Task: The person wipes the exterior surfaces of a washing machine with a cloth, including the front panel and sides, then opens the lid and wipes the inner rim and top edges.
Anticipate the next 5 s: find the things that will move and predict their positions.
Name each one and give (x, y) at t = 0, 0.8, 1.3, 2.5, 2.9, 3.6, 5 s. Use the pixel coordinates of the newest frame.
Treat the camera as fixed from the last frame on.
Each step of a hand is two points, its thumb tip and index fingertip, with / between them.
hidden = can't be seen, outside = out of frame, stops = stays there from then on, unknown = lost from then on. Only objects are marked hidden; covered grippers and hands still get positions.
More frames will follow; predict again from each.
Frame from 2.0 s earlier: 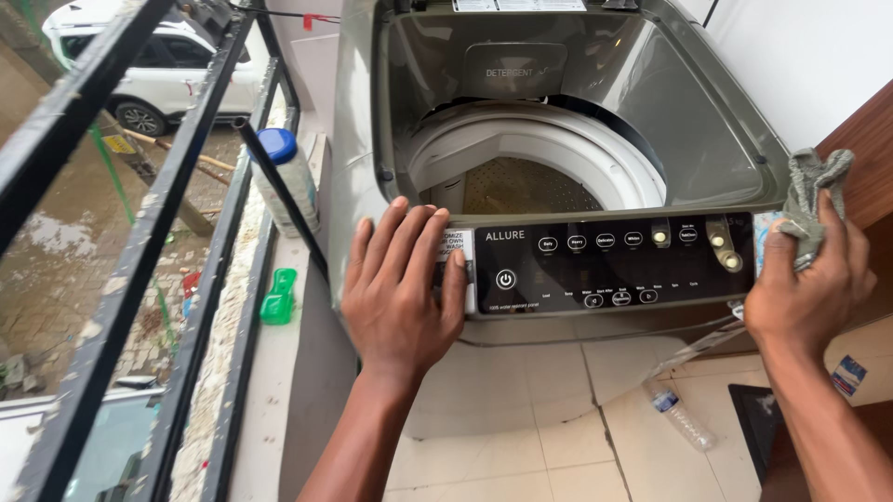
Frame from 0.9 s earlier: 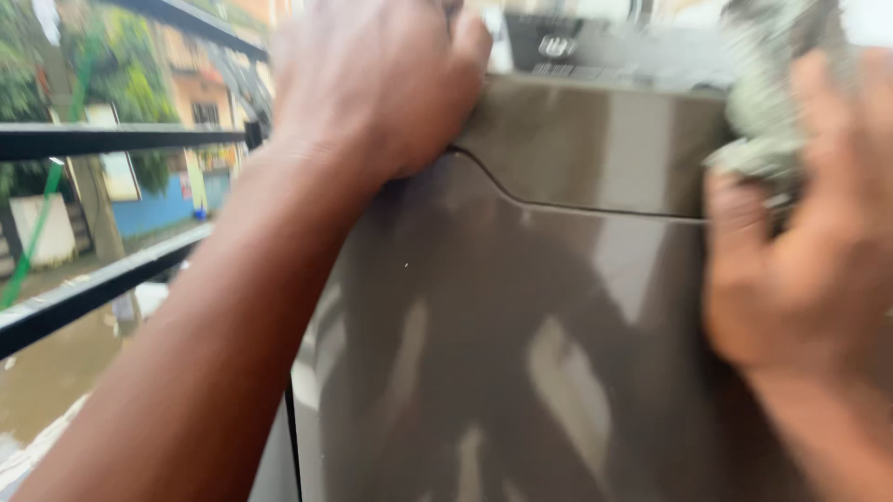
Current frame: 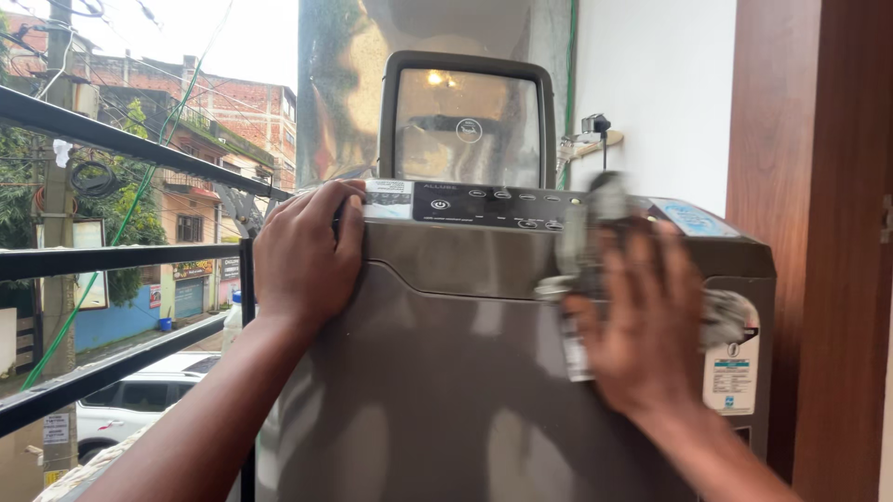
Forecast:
grey-green checked cloth: (621, 272) (752, 279) (485, 239) (324, 339) (487, 254) (764, 339) (657, 351)
left hand: (354, 201)/(357, 196) (309, 228)/(307, 203) (272, 209)/(296, 196) (273, 187)/(286, 184) (348, 211)/(324, 167) (365, 237)/(324, 175) (349, 238)/(333, 181)
right hand: (567, 299)/(606, 230) (706, 263)/(760, 222) (416, 253)/(422, 194) (259, 416)/(248, 373) (431, 283)/(432, 225) (729, 324)/(784, 295) (592, 367)/(629, 315)

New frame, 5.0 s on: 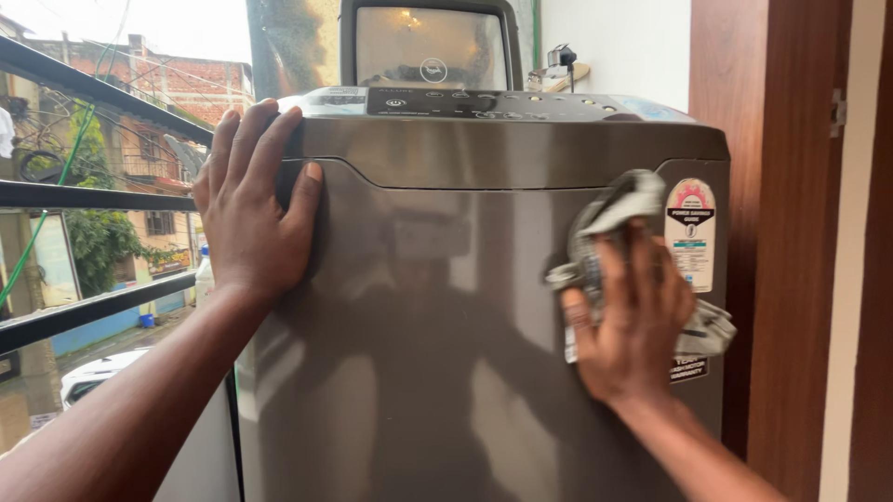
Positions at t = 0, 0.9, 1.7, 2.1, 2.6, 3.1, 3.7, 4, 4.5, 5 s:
grey-green checked cloth: (628, 272) (555, 183) (505, 146) (715, 145) (530, 209) (313, 255) (625, 221) (734, 267) (515, 291) (308, 404)
left hand: (313, 173)/(292, 112) (286, 311)/(239, 271) (279, 317)/(238, 279) (283, 319)/(243, 279) (297, 317)/(258, 278) (280, 321)/(219, 294) (274, 327)/(241, 295) (273, 339)/(232, 298) (281, 357)/(242, 314) (160, 408)/(225, 382)
right hand: (567, 296)/(600, 241) (474, 196)/(516, 136) (450, 174)/(452, 116) (689, 139)/(720, 119) (462, 230)/(497, 169) (280, 323)/(253, 279) (587, 227)/(604, 182) (719, 261)/(736, 243) (449, 322)/(470, 261) (272, 493)/(247, 451)

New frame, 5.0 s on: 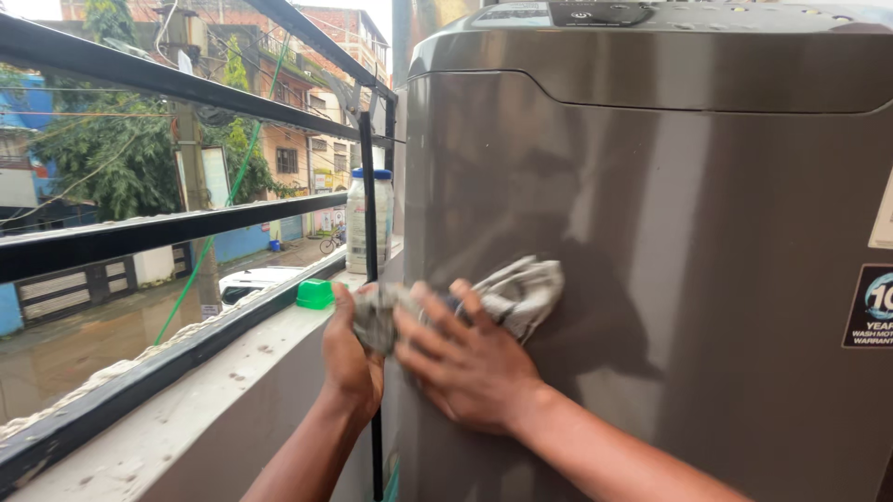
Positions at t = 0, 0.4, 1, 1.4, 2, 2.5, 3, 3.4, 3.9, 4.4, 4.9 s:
grey-green checked cloth: (453, 307) (546, 247) (860, 237) outside (670, 336) (563, 386) (877, 342) outside (565, 319) (573, 307) (783, 295)
left hand: (336, 291)/(378, 281) (448, 270)/(421, 228) (470, 259)/(446, 208) (475, 262)/(450, 212) (459, 272)/(453, 220) (458, 279)/(450, 227) (462, 276)/(450, 224) (466, 279)/(455, 229) stops
right hand: (422, 374)/(404, 336) (498, 309)/(484, 247) (784, 260)/(843, 205) outside (598, 357)/(639, 309) (540, 422)/(511, 384) (834, 360)/(892, 329) (874, 357)/outside (536, 362)/(527, 303) (548, 353)/(512, 319) (739, 331)/(756, 274)

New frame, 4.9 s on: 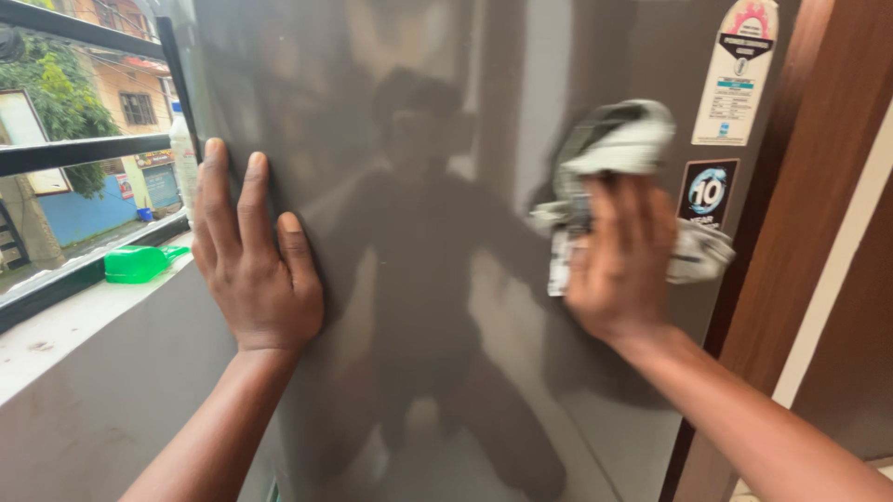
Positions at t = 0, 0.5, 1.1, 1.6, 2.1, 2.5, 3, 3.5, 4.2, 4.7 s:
grey-green checked cloth: (621, 195) (737, 219) (434, 191) (300, 304) (265, 141) (293, 308) (323, 224) (322, 310) (623, 281) (627, 321)
left hand: (287, 219)/(255, 157) (294, 218)/(263, 158) (264, 249)/(203, 198) (324, 388)/(256, 359) (316, 389)/(244, 359) (318, 386)/(238, 361) (308, 394)/(243, 361) (313, 398)/(248, 358) (311, 398)/(246, 360) (320, 401)/(258, 362)
right hand: (586, 237)/(596, 176) (717, 226)/(769, 200) (391, 230)/(369, 160) (294, 382)/(234, 353) (249, 227)/(203, 191) (261, 387)/(229, 357) (295, 288)/(234, 250) (307, 383)/(270, 341) (566, 318)/(603, 264) (599, 329)/(637, 285)

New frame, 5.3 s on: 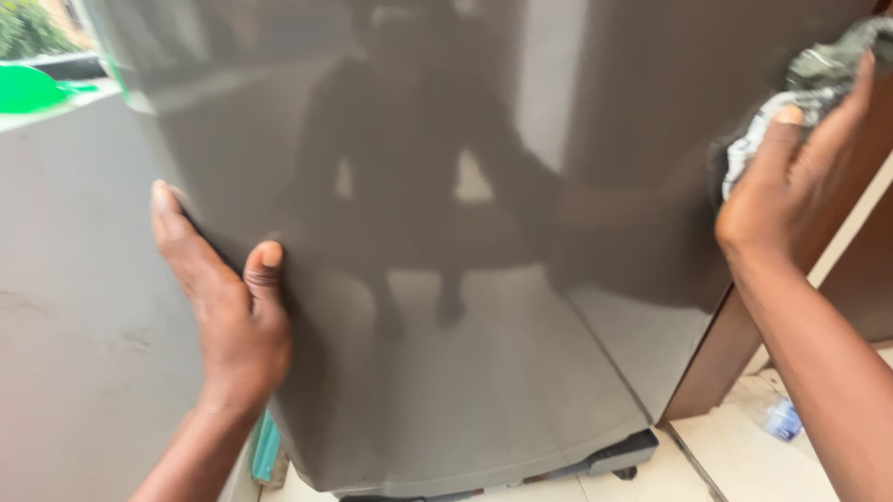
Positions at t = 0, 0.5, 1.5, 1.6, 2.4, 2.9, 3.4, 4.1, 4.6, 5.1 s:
grey-green checked cloth: (798, 105) (663, 72) (729, 120) (745, 119) (754, 63) (348, 130) (566, 115) (731, 73) (315, 50) (327, 53)
left hand: (276, 241)/(161, 198) (246, 250)/(152, 189) (252, 246)/(155, 146) (260, 247)/(153, 141) (285, 287)/(148, 128) (279, 283)/(164, 161) (268, 274)/(158, 163) (289, 267)/(158, 169) stops
right hand: (788, 128)/(860, 69) (618, 78)/(685, 5) (657, 157)/(723, 88) (681, 150)/(751, 87) (690, 73)/(798, 13) (306, 201)/(262, 104) (507, 168)/(531, 91) (723, 82)/(794, 42) (276, 136)/(199, 34) (305, 118)/(218, 45)

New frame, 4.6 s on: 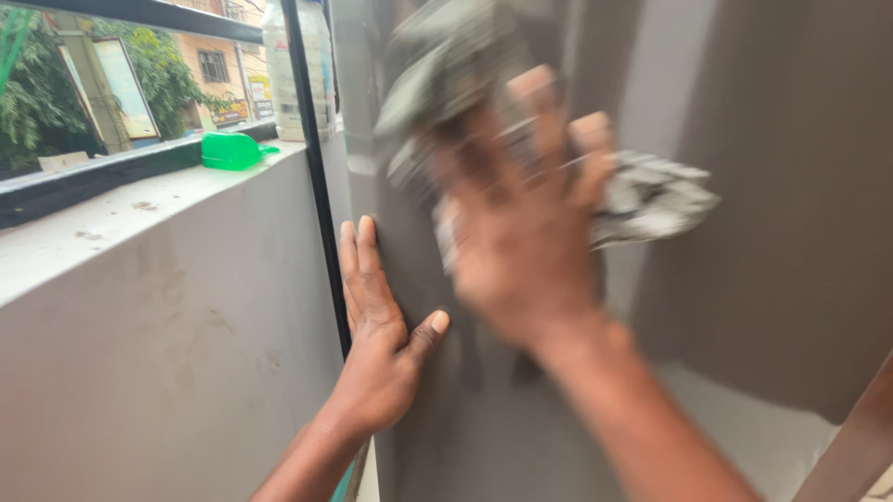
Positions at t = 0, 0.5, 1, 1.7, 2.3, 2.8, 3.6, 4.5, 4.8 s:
grey-green checked cloth: (516, 146) (527, 151) outside (505, 97) (888, 0) outside outside outside outside
left hand: (438, 318)/(358, 227) (437, 317)/(358, 225) (448, 293)/(335, 158) (437, 286)/(336, 169) (451, 287)/(377, 126) (464, 264)/(386, 108) outside outside outside
right hand: (463, 207)/(435, 131) (492, 196)/(448, 140) outside (472, 160)/(420, 96) outside outside outside outside outside

